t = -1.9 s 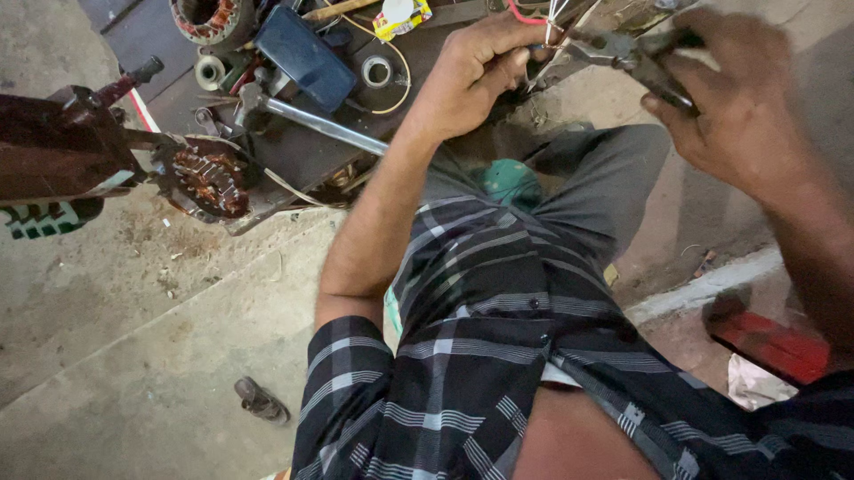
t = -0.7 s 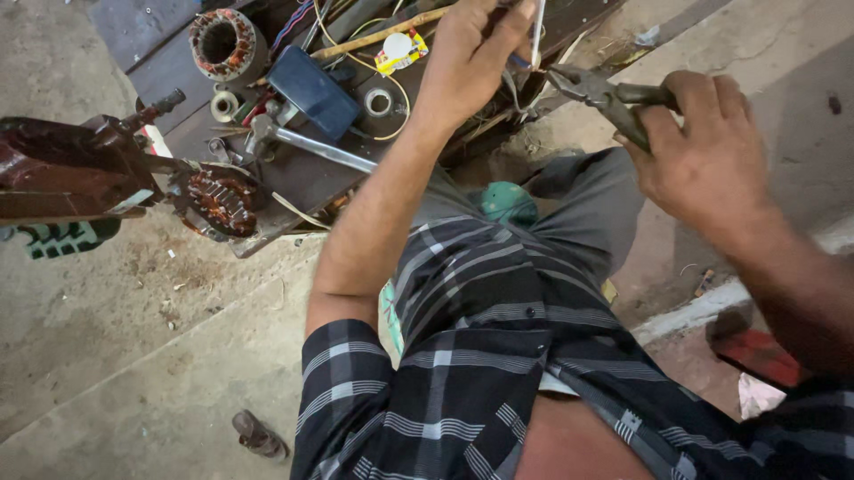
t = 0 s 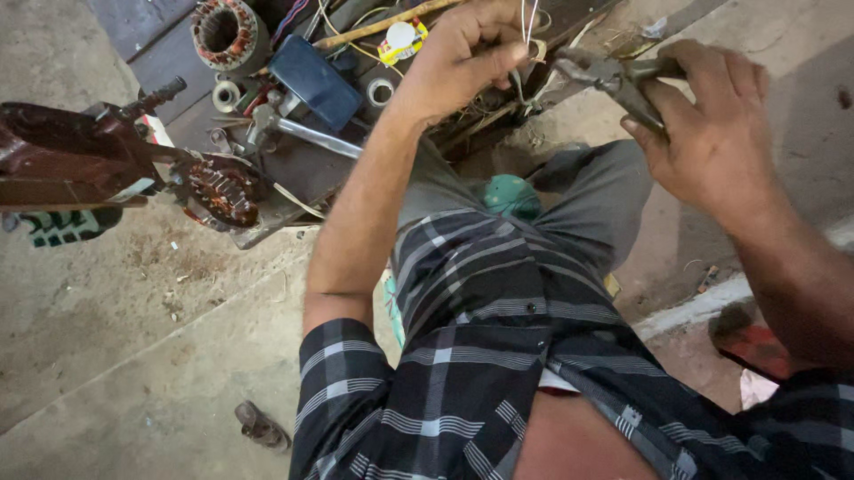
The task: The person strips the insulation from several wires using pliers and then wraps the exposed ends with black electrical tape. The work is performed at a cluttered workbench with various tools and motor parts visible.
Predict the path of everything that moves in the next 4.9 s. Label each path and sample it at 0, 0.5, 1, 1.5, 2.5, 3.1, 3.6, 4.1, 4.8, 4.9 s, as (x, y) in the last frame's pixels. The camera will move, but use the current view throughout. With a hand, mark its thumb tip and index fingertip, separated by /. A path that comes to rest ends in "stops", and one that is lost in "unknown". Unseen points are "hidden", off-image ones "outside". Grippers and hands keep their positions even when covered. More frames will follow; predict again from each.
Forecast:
metal pliers: (622, 80) (612, 81) (619, 70) (599, 95) (635, 65) (612, 120) (629, 83) (650, 112) outside outside
joined pair of white wires: (528, 20) (536, 24) (532, 25) (530, 20) outside stops
left hand: (523, 48)/(539, 23) (529, 58)/(536, 51) (528, 57)/(534, 53) (528, 57)/(531, 43) (534, 39)/(541, 20) (547, 63)/(549, 49) (551, 54)/(552, 40) (504, 47)/(505, 16) outside outside
right hand: (634, 130)/(652, 96) (646, 109)/(667, 98) (647, 107)/(658, 71) (617, 137)/(623, 142) (686, 95)/(687, 77) (637, 153)/(631, 147) (649, 118)/(670, 84) (652, 161)/(644, 125) outside outside

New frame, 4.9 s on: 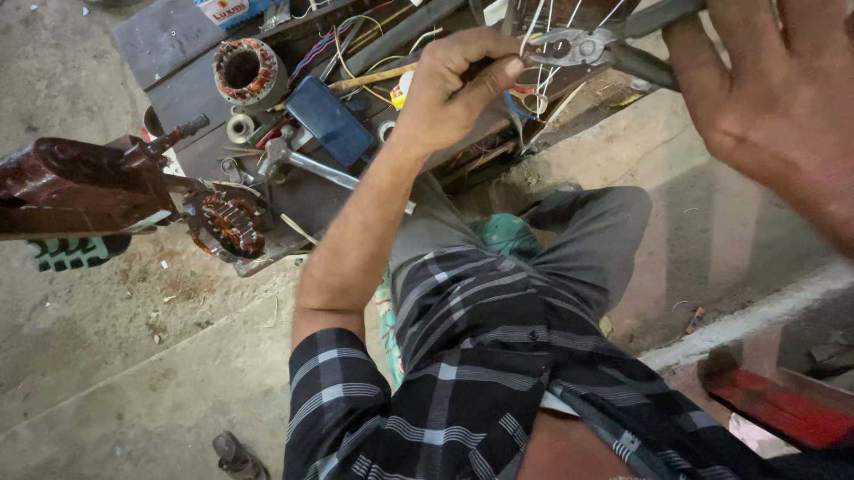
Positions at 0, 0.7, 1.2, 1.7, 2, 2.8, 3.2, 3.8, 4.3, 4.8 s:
metal pliers: (614, 48) (650, 25) (614, 49) (594, 182) (510, 156) (593, 173) (710, 132) (629, 112) (637, 112) (643, 96)
single white wire: (531, 27) (542, 25) (545, 32) (480, 13) (457, 14) outside stops
single white wire: hidden hidden hidden (588, 28) (588, 28) (588, 28) (588, 28) (575, 10) (672, 6) (686, 9)
left hand: (513, 66)/(521, 56) (522, 67)/(523, 53) (522, 73)/(522, 59) (488, 51)/(482, 32) (474, 31)/(460, 20) (607, 156)/(585, 93) outside outside (660, 16)/outside (647, 18)/(687, 7)
right hand: (713, 54)/(702, 15) (686, 64)/(681, 37) (713, 45)/(715, 29) (632, 198)/(637, 182) (520, 180)/(531, 167) (570, 167)/(578, 161) (673, 157)/(668, 148) (606, 148)/(596, 143) (612, 147)/(597, 141) (613, 133)/(596, 121)

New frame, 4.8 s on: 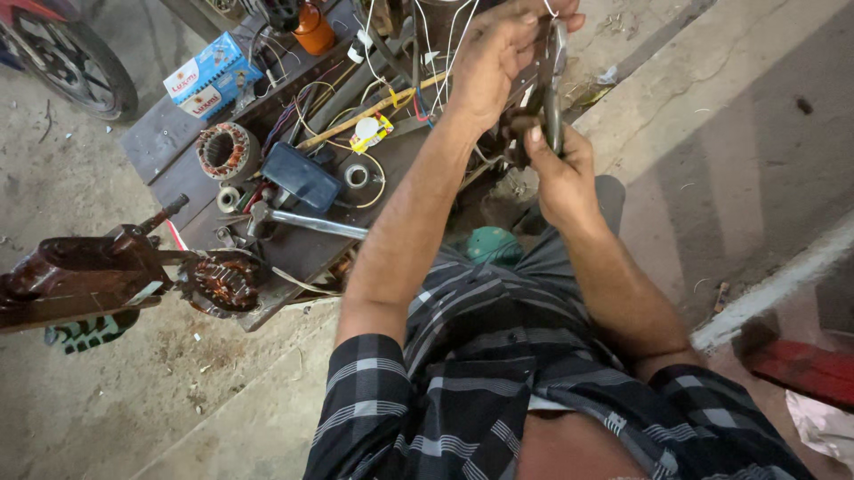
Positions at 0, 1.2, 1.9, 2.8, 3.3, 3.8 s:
metal pliers: (550, 91) (535, 109) (555, 92) (525, 146) hidden hidden
single white wire: (550, 9) (546, 14) (520, 13) (485, 33) (468, 43) (468, 43)
left hand: (527, 23)/(561, 4) (531, 0)/(559, 4) (543, 11)/(561, 11) (542, 34)/(531, 19) unknown
right hand: (531, 131)/(517, 124) (554, 136)/(526, 150) (529, 135)/(538, 126) (517, 160)/(511, 161) (469, 103)/(474, 86) (474, 101)/(474, 85)

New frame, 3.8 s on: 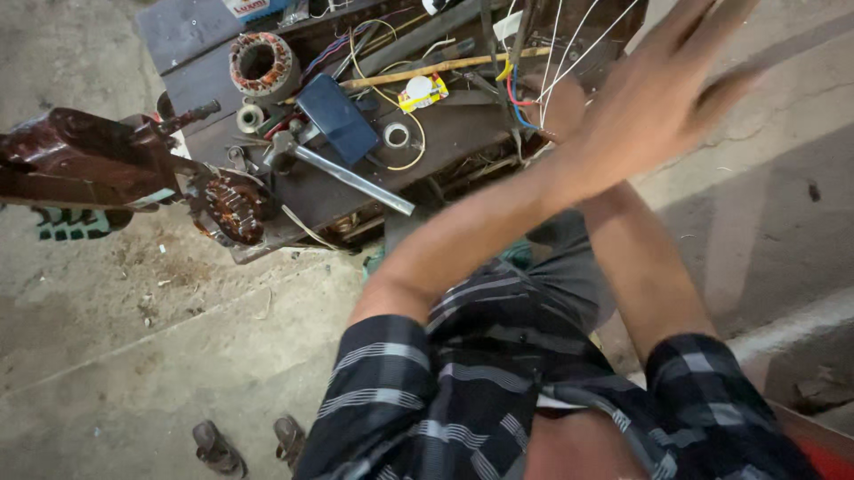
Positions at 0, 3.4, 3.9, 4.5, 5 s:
single white wire: (594, 43) outside outside (557, 5) hidden
left hand: (750, 72)/(749, 12) (572, 43)/(574, 18) outside (544, 70)/(544, 19) (574, 93)/(568, 69)

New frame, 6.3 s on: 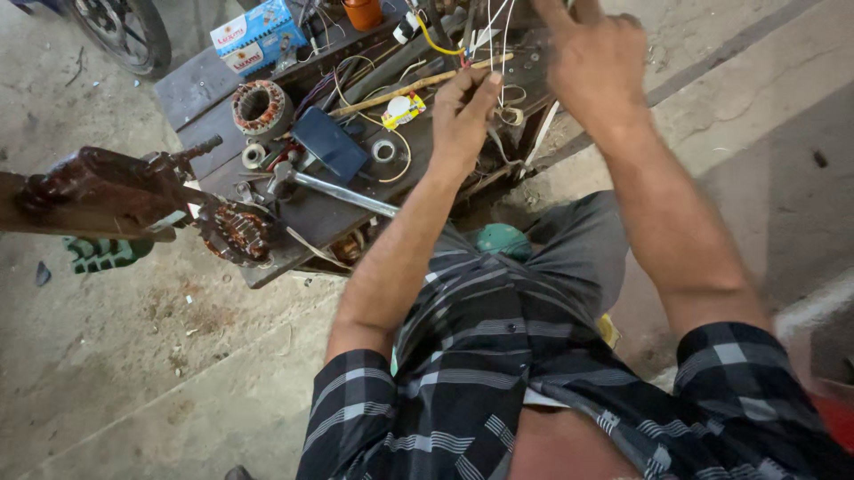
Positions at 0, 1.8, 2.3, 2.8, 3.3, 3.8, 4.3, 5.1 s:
joined pair of white wires: (498, 43) (486, 100) (487, 99) (493, 102) (483, 68) (496, 81) hidden hidden
left hand: (496, 76)/(499, 88) (492, 123)/(485, 96) (487, 111)/(483, 105) (497, 117)/(490, 110) (478, 85)/(476, 72) (443, 89)/(444, 81) (369, 126)/(365, 128) (434, 171)/(432, 163)
right hand: (568, 38)/(548, 3) (529, 91)/(521, 90) (521, 88)/(497, 90) (520, 95)/(494, 92) (517, 97)/(502, 89) (641, 5)/(660, 6) (554, 115)/(559, 116) (463, 182)/(464, 158)

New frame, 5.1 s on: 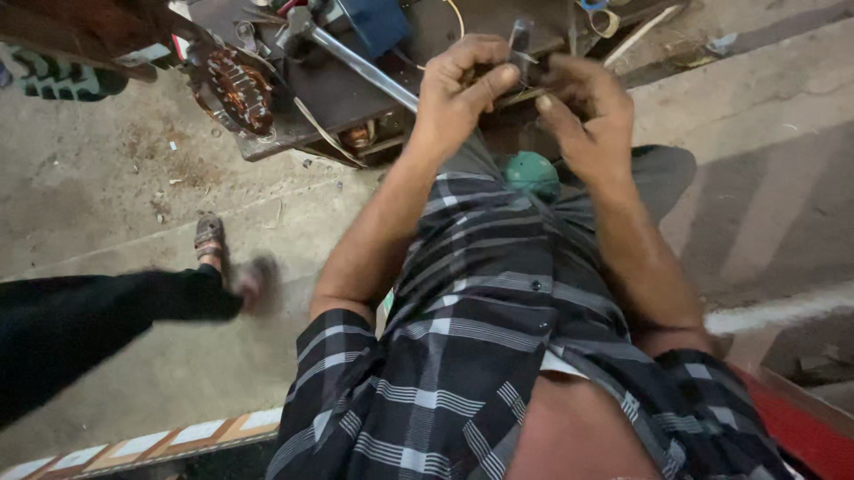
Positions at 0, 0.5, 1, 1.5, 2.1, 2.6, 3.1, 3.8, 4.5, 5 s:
black electrical tape roll: (518, 60) (562, 81) (568, 67) (590, 100) (579, 103) (545, 104) (597, 86) (590, 96) (631, 90) (640, 101)
clear plastic wrapper: (520, 35) (568, 68) (599, 95) (630, 63) (697, 73) hidden hidden (766, 170) hidden hidden
left hand: (507, 75)/(507, 63) (538, 100)/(555, 89) (527, 57)/(544, 67) (580, 135)/(584, 91) (552, 106)/(585, 61) (553, 95)/(567, 65) (595, 86)/(616, 46) (597, 90)/(619, 56) (611, 80)/(644, 44) (628, 89)/(651, 46)
right hand: (542, 100)/(554, 68) (569, 92)/(571, 83) (617, 97)/(609, 92) (732, 52)/(727, 32) (767, 28)/(736, 47) outside unknown

